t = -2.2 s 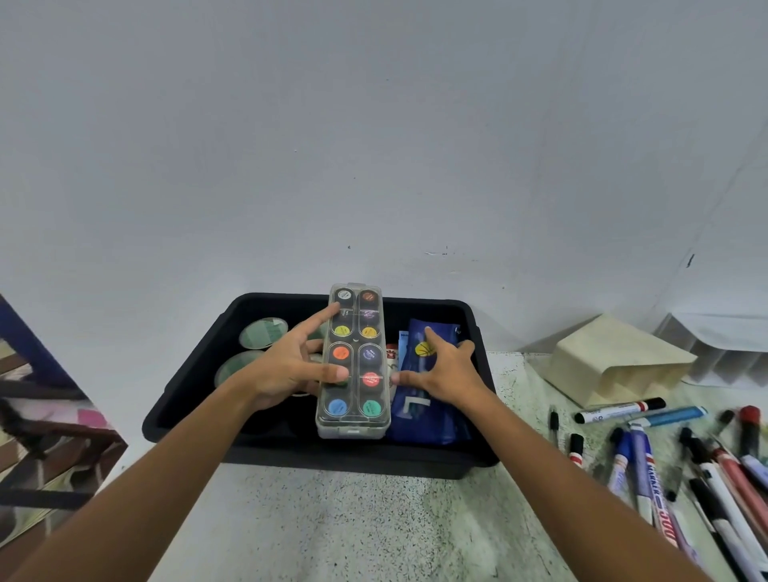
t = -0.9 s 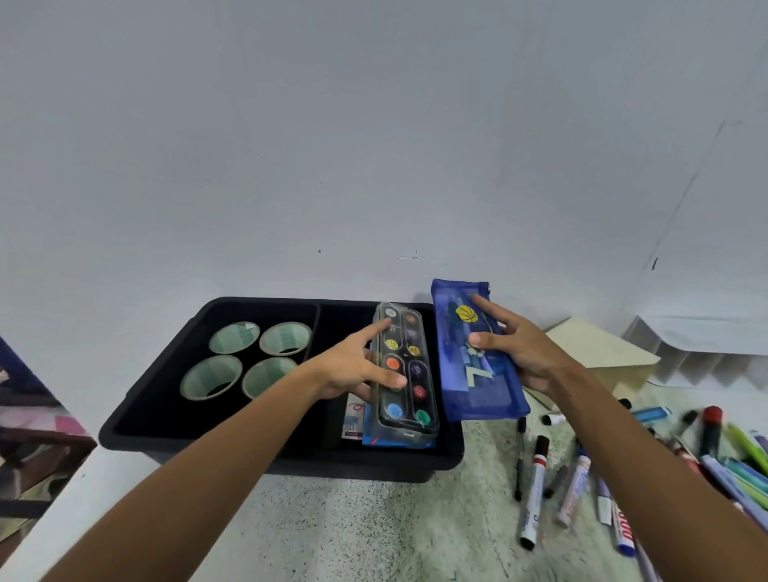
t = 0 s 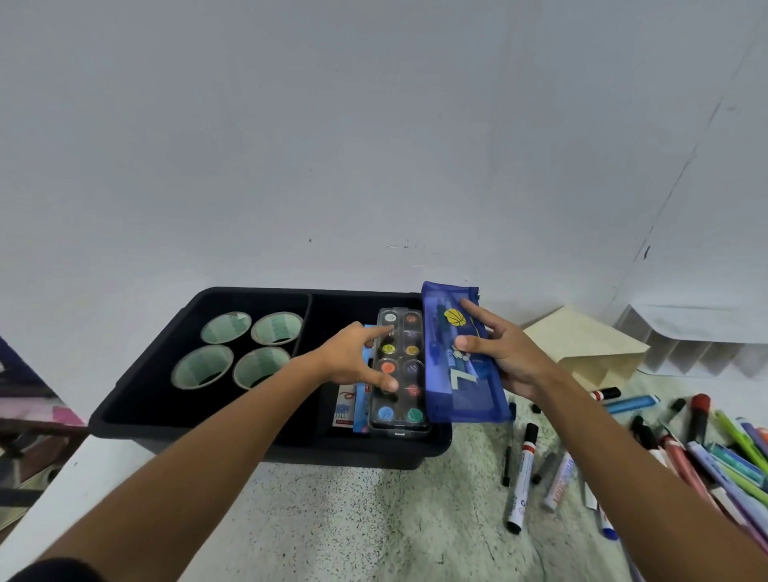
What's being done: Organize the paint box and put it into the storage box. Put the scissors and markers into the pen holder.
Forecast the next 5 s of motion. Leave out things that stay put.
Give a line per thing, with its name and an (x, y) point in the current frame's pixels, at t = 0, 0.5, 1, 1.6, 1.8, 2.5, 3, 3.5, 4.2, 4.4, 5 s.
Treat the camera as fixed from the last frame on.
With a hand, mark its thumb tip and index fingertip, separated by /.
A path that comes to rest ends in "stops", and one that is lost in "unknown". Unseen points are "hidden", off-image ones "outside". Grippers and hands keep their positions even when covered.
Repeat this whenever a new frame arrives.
clear watercolor paint box: (400, 370) (400, 421) stops
blue pencil pouch: (462, 354) (410, 342) (403, 360) (402, 352) (403, 353) (410, 350) stops
left hand: (401, 384)/(392, 326) (395, 373)/(389, 306) (398, 375)/(385, 308) (405, 383)/(397, 314) (429, 362)/(424, 298) outside outside outside/(748, 438) (729, 497)/(705, 437) (719, 497)/(694, 442) (656, 391)/(644, 351)
right hand: (454, 347)/(453, 304) (402, 337)/(409, 294) (401, 353)/(411, 310) (408, 360)/(417, 320) (430, 352)/(439, 314) outside outside outside outside/(760, 453) outside/(757, 453) (723, 421)/(713, 399)

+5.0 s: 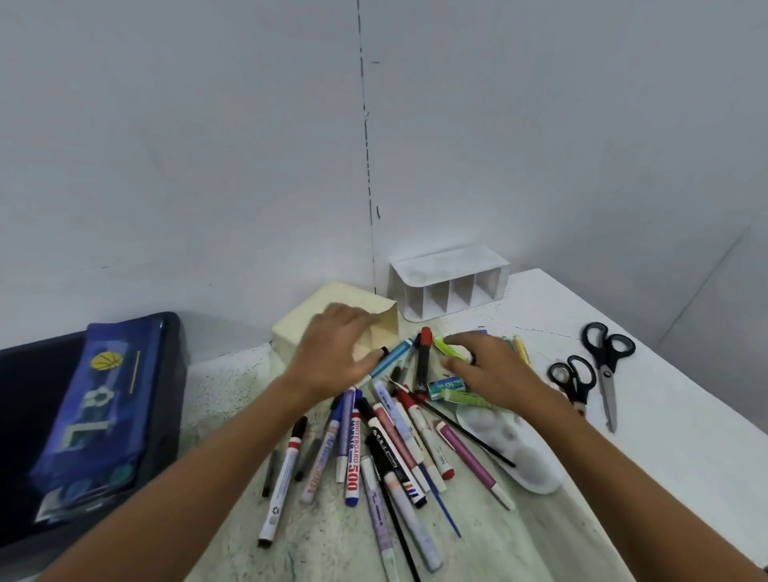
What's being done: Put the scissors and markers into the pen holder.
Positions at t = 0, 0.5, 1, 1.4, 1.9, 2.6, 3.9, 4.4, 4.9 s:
cream pen holder: (338, 319) (351, 319) (301, 300) (302, 318) (306, 334) (303, 327) (293, 329) stops
large black scissors: (606, 367) (606, 367) (606, 367) (606, 367) (606, 367) (606, 367) (606, 367) (591, 373) (637, 323)
left hand: (384, 349)/(379, 311) (367, 320)/(340, 290) (274, 288)/(267, 275) (271, 303)/(270, 283) (275, 315)/(277, 302) (319, 370)/(263, 300) (627, 362)/(600, 315) (627, 366)/(592, 316) (675, 323)/(615, 257)
right hand: (442, 356)/(442, 336) (389, 318)/(390, 283) (333, 331)/(332, 269) (332, 343)/(324, 282) (332, 347)/(324, 295) (327, 370)/(328, 290) (649, 347)/(643, 344) (620, 343)/(622, 346) (672, 286)/(672, 289)

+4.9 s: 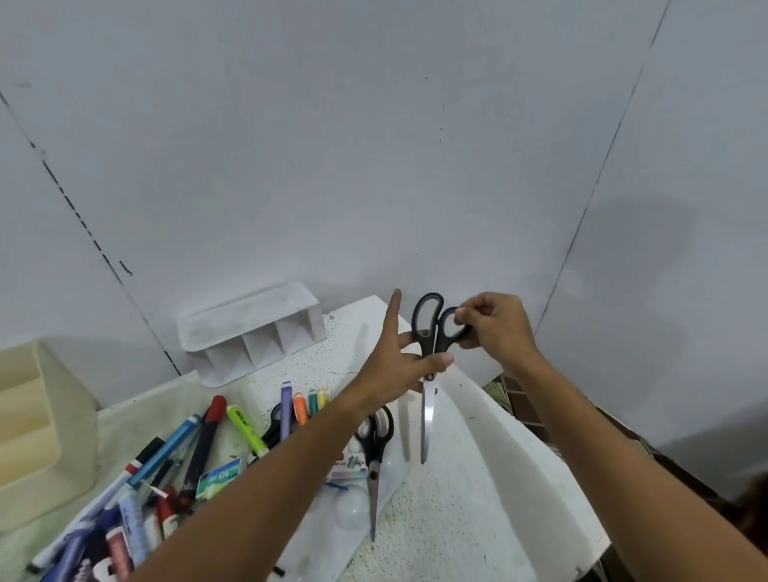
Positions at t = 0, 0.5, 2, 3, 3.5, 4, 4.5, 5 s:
large black scissors: (432, 358) (321, 386) (236, 433) (208, 439) (204, 444) (200, 441) (186, 441) (119, 463)
medium black scissors: (373, 457) (373, 457) (221, 421) (192, 428) (190, 432) (185, 429) (168, 430) (86, 458)
small black scissors: (274, 428) (274, 428) (274, 428) (274, 428) (276, 422) (276, 411) (260, 373) (177, 380)
left hand: (451, 359)/(401, 290) (338, 404)/(311, 321) (242, 441)/(209, 372) (216, 445)/(177, 378) (214, 448)/(176, 383) (210, 446)/(170, 380) (195, 448)/(147, 382) (126, 469)/(63, 405)
right hand: (460, 312)/(459, 316) (367, 327)/(368, 341) (239, 364)/(248, 373) (297, 370)/(302, 354) (291, 432)/(275, 395) (293, 417)/(271, 384) (275, 365)/(267, 338) (175, 364)/(167, 364)

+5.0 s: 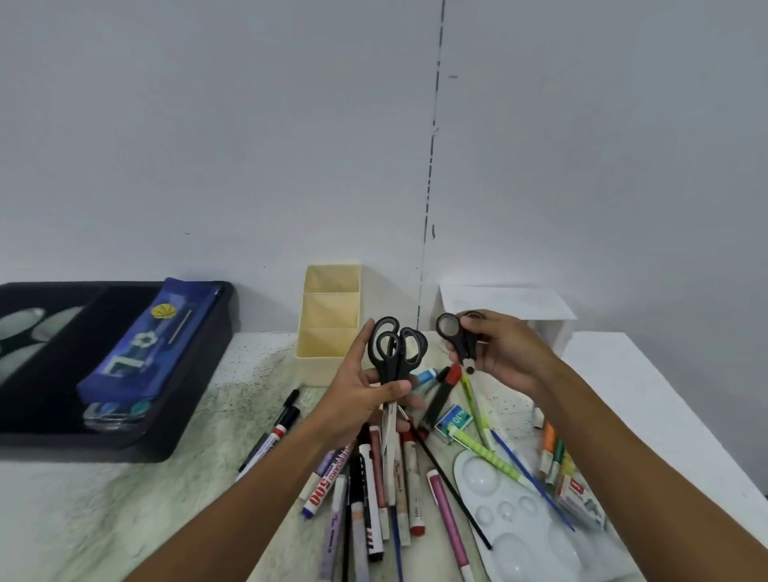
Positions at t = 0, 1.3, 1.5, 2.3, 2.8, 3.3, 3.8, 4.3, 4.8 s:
large black scissors: (390, 380) (273, 312) (279, 304) (289, 306) (295, 307) (285, 290) (281, 228) (310, 234) (327, 255)
medium black scissors: (394, 368) (274, 299) (280, 292) (293, 294) (298, 294) (328, 293) (340, 257) (367, 233) (344, 256)
small black scissors: (463, 340) (362, 247) (360, 258) (351, 277) (353, 279) stops
left hand: (411, 390)/(377, 321) (291, 307)/(243, 260) (297, 299)/(252, 251) (307, 304)/(266, 255) (310, 302)/(290, 266) (275, 272)/(276, 253) (290, 241)/(274, 184) (316, 252)/(297, 191) (339, 279)/(326, 221)
right hand: (459, 325)/(450, 322) (382, 242)/(386, 241) (375, 255)/(377, 254) (354, 259)/(364, 269) (313, 273)/(323, 274) (338, 262)/(340, 266) (358, 231)/(353, 231) (390, 218)/(391, 215) (344, 257)/(349, 256)

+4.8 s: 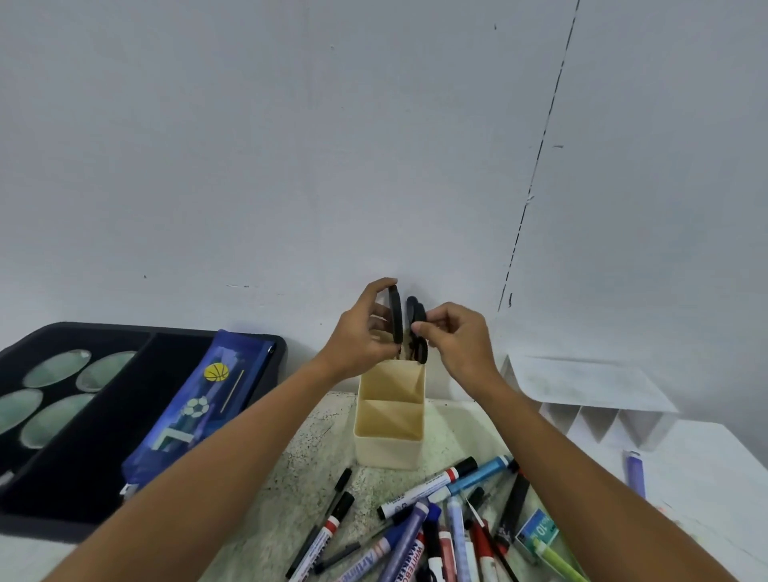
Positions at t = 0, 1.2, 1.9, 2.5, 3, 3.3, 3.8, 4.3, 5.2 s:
large black scissors: (396, 322) (410, 328) stops
black-capped white marker: (322, 538) (322, 538) (322, 538) (322, 538) (322, 538) (322, 538) (322, 538) outside (302, 571)
left hand: (406, 347)/(396, 283) (410, 360)/(411, 293) (420, 368)/(402, 309) (384, 446)/(361, 381) (381, 540)/(373, 462) (362, 574)/(358, 500) outside/(363, 505) (323, 536)/(317, 535) (326, 527)/(311, 529)
right hand: (414, 324)/(420, 325) (415, 380)/(421, 343) (414, 379)/(421, 359) (394, 447)/(427, 377) (399, 526)/(411, 468) (407, 566)/(424, 507) (444, 548)/(444, 483) (446, 519)/(431, 497) (460, 459)/(450, 443)

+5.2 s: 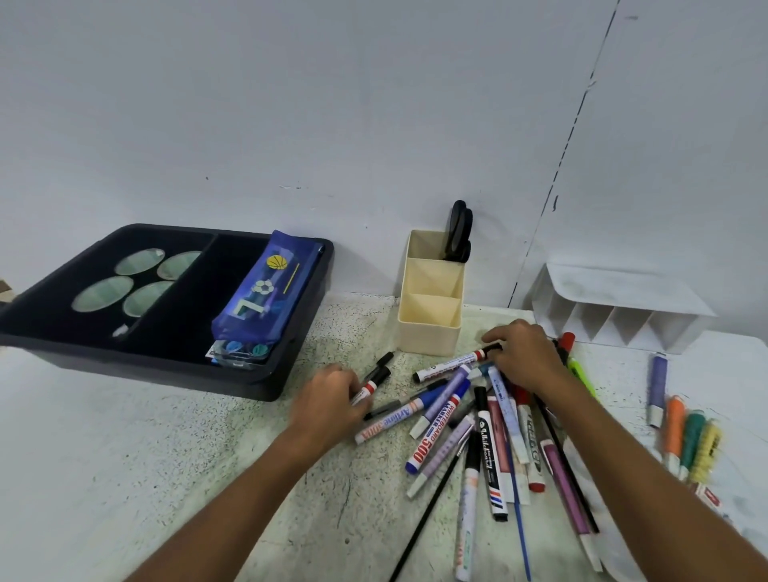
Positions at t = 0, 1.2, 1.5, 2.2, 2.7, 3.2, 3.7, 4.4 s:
black-capped white marker: (364, 392) (354, 395) (349, 391) (351, 388) (388, 404) (378, 407) (376, 412) (376, 392)
black-capped white marker: (457, 362) (364, 399) (353, 415) (361, 407) (400, 398) (392, 406) (391, 411) (391, 390)
blue-capped Artline marker: (397, 415) (397, 415) (408, 407) (408, 379) (419, 400) (407, 406) (406, 409) (404, 388)
blue-capped 500 marker: (437, 427) (437, 427) (437, 427) (437, 427) (437, 427) (437, 427) (438, 423) (432, 404)
left hand: (373, 389)/(361, 390) (385, 388)/(378, 376) (390, 421)/(364, 403) (401, 408)/(376, 391) (422, 411)/(419, 377) (412, 413)/(416, 394) (409, 416)/(410, 399) (404, 386)/(409, 378)
right hand: (491, 350)/(482, 338) (403, 342)/(406, 343) (418, 393)/(412, 382) (409, 340)/(408, 336) (407, 359)/(417, 345) (431, 349)/(434, 349) (439, 407)/(464, 370) (449, 370)/(445, 352)

